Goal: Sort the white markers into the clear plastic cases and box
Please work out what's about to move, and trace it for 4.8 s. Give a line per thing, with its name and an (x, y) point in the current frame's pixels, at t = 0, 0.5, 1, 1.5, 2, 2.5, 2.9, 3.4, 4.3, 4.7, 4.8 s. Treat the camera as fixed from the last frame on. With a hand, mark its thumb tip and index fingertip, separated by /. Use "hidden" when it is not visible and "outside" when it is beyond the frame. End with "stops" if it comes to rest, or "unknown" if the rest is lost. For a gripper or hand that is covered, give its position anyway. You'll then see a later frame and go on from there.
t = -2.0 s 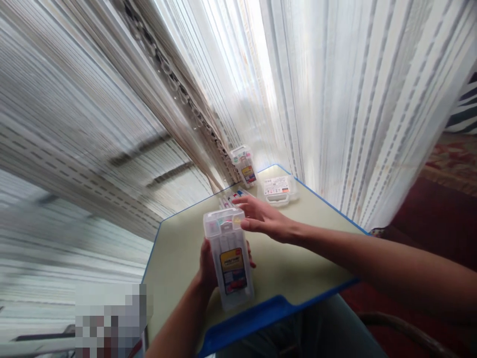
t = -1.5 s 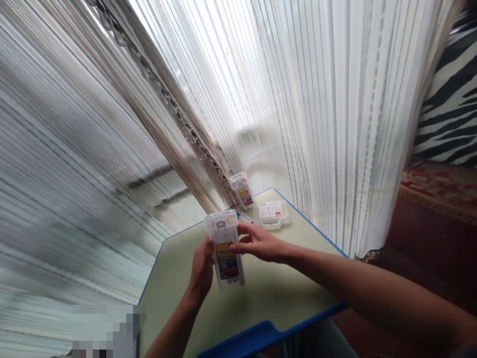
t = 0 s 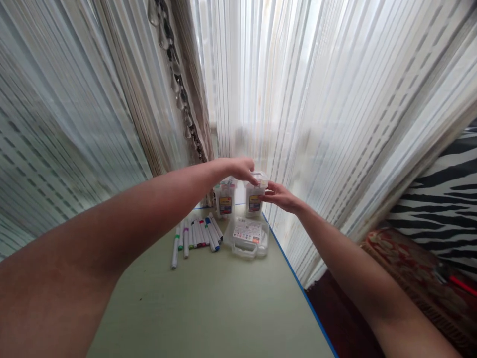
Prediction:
flat clear hinged case with handle: (249, 238) (249, 238) (249, 238) (249, 238) (249, 238) (249, 238) (250, 245) (179, 272) (174, 286) (171, 290) (170, 291)
left hand: (259, 187)/(253, 179) (256, 185)/(252, 180) (260, 174)/(253, 171) (255, 184)/(250, 179) (249, 169)/(247, 163) (187, 238)/(193, 226) (152, 316)/(171, 283) (152, 304)/(158, 250) (139, 272)/(148, 270) stops
right hand: (259, 199)/(255, 188) (258, 200)/(253, 189) (258, 203)/(253, 189) (257, 204)/(252, 195) (261, 210)/(262, 201) (245, 263)/(248, 221) (246, 278)/(253, 231) (171, 300)/(178, 272) (175, 283)/(189, 263) (183, 270)/(187, 272) (184, 270)/(187, 272)

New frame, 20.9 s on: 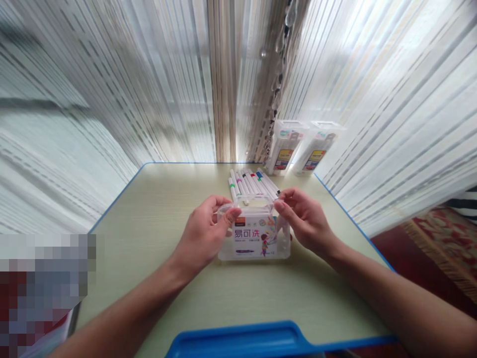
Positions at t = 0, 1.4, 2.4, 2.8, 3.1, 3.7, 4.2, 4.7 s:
flat clear hinged case with handle: (254, 232) (263, 248) (252, 239) (263, 250) (250, 269) (232, 270) (284, 284) (290, 254)
left hand: (244, 208)/(235, 209) (249, 215)/(243, 209) (231, 205)/(219, 204) (221, 218)/(206, 206) (185, 250)/(177, 235) (178, 275)/(173, 251) (221, 294)/(201, 280) (313, 349)/(357, 350)
right hand: (275, 204)/(279, 207) (271, 212)/(263, 201) (285, 218)/(282, 212) (308, 211)/(306, 208) (307, 221)/(300, 209) (248, 221)/(227, 208) (329, 226)/(323, 221) (320, 234)/(327, 226)

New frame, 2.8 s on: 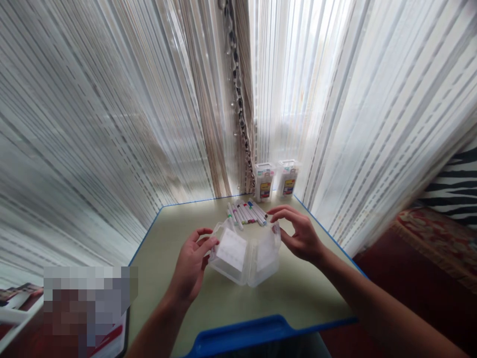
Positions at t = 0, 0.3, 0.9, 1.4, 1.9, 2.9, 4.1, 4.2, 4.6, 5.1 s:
flat clear hinged case with handle: (246, 256) (240, 269) (228, 272) (259, 270) (271, 257) (252, 285) (250, 264) stops
left hand: (220, 240)/(212, 234) (201, 266)/(195, 257) (197, 286)/(192, 269) (223, 281)/(211, 273) (282, 315)/(299, 304) (197, 301)/(199, 303) (249, 271)/(241, 245) (250, 272)/(241, 246) (248, 270)/(241, 246) (244, 267)/(239, 247)
right hand: (275, 228)/(272, 227) (274, 235)/(268, 227) (234, 238)/(222, 232) (290, 236)/(289, 234) (286, 243)/(291, 237) (308, 261)/(297, 259) (255, 265)/(253, 238) (257, 266)/(255, 240) (259, 263)/(257, 242) (259, 261)/(257, 242)

